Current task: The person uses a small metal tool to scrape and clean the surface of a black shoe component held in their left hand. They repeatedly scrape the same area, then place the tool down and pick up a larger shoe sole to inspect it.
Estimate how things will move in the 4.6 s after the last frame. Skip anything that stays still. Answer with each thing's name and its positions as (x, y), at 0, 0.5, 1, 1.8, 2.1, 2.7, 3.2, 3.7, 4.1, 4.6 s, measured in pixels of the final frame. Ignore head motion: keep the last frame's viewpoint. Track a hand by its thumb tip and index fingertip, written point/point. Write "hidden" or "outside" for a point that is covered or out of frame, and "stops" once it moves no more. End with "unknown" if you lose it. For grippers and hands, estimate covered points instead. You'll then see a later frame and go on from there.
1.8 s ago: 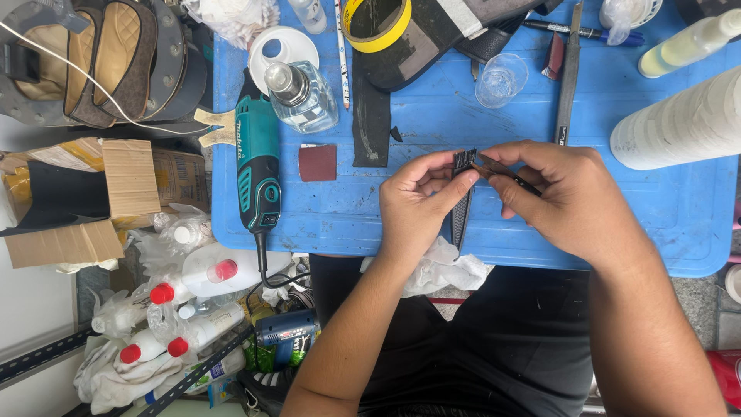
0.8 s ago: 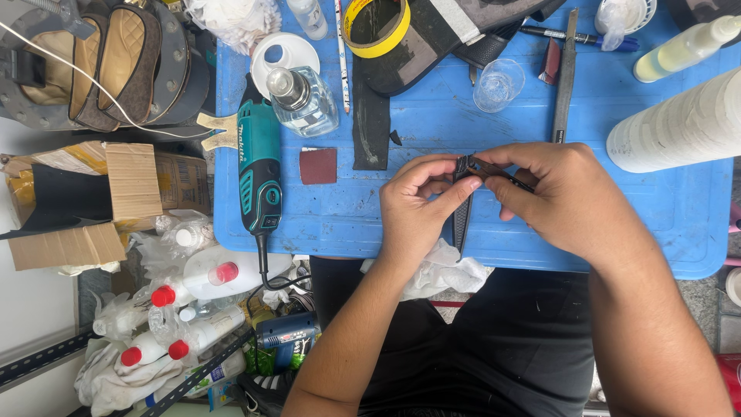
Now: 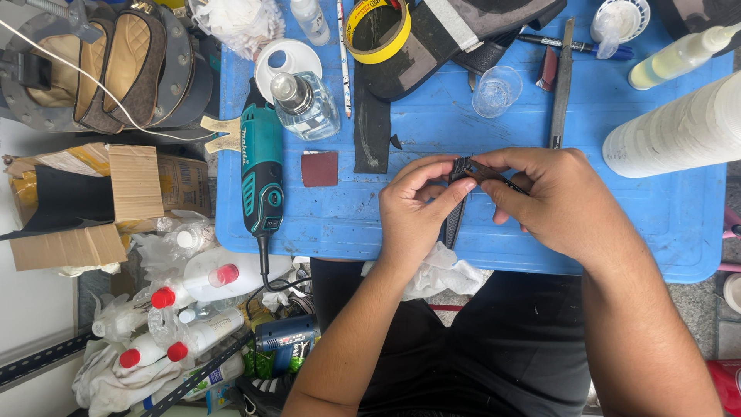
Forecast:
black leather strap piece: (455, 200) (456, 201) (455, 202) (455, 202) (454, 200) (457, 199) (456, 202) (455, 203) (453, 200) (455, 185)
black thread snips: (502, 180) (507, 176) (502, 180) (502, 181) (500, 180) (506, 185) (505, 183) (489, 183) (488, 174) (506, 153)
right hand: (485, 188)/(472, 163) (491, 179)/(482, 153) (488, 188)/(474, 163) (484, 188)/(471, 163) (484, 185)/(471, 165) (493, 194)/(487, 170) (489, 193)/(477, 163) (477, 195)/(470, 162) (484, 184)/(474, 161) (503, 155)/(491, 135)

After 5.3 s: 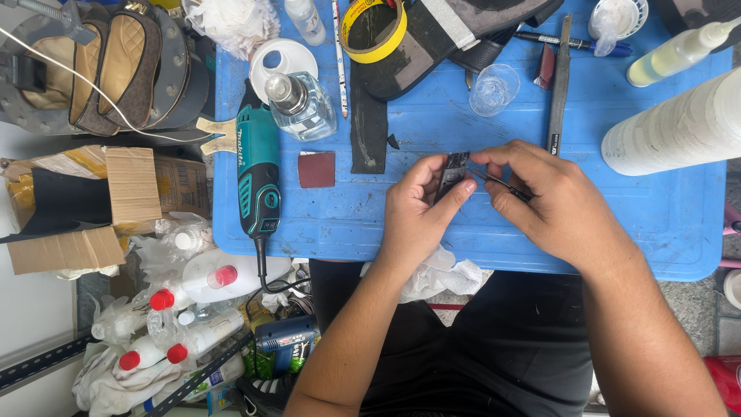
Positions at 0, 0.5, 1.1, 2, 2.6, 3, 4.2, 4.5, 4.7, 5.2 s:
black leather strap piece: (450, 181) (454, 182) (460, 187) (469, 195) (467, 193) (462, 190) (461, 199) (482, 200) (514, 216) (561, 200)
black thread snips: (507, 186) (521, 165) (528, 170) hidden hidden hidden (600, 163) stops
crumpled white tissue: (442, 276) (442, 276) (442, 276) (442, 276) (442, 276) (442, 276) (442, 276) (442, 276) (442, 276) (427, 321)
left hand: (472, 183)/(463, 160) (470, 183)/(467, 163) (474, 189)/(475, 170) (482, 201)/(484, 188) (482, 199)/(481, 181) (475, 193)/(459, 156) (468, 176)/(469, 164) (477, 180)/(469, 164) (449, 234)/(420, 210) (418, 333)/(410, 294)
right hand: (488, 195)/(478, 158) (505, 163)/(502, 138) (518, 180)/(524, 157) (506, 162)/(507, 151) (508, 157)/(509, 149) (515, 162)/(512, 164) (524, 189)/(545, 154) (470, 215)/(482, 205) (486, 229)/(491, 214) (557, 220)/(563, 210)

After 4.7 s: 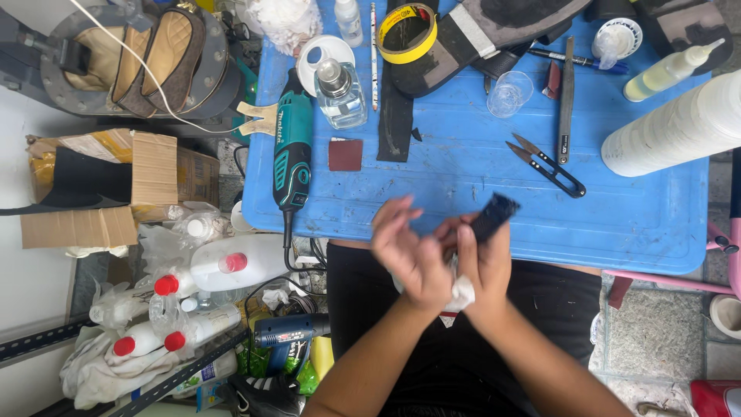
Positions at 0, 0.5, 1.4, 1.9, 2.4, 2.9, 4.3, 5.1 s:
black leather strap piece: (489, 220) (530, 204) (468, 192) (416, 248) (527, 242) hidden (615, 269) (585, 268)
black thread snips: (548, 167) (548, 167) (548, 167) (548, 167) (548, 167) (518, 191) (615, 254) (615, 254)
crumpled white tissue: (456, 294) (418, 326) hidden hidden hidden hidden hidden hidden
sandal with worn sole and white band: (475, 35) (475, 35) (475, 35) (475, 35) (475, 35) (475, 35) (468, 58) (441, 227)
yellow tape roll: (406, 34) (406, 34) (406, 34) (406, 34) (406, 34) (393, 20) hidden (369, 74)
left hand: (428, 237)/(400, 216) (410, 339)/(401, 302) (361, 341)/(358, 330) (369, 270)/(374, 262) (396, 117)/(402, 108) (386, 53)/(390, 11) (493, 108)/(389, 11) (466, 263)/(404, 187)
right hand: (464, 233)/(468, 219) (528, 222)/(533, 213) (483, 201)/(479, 183) (440, 236)/(419, 236) (506, 235)/(502, 242) (518, 220)/(526, 200) (583, 260)/(580, 249) (576, 245)/(553, 234)

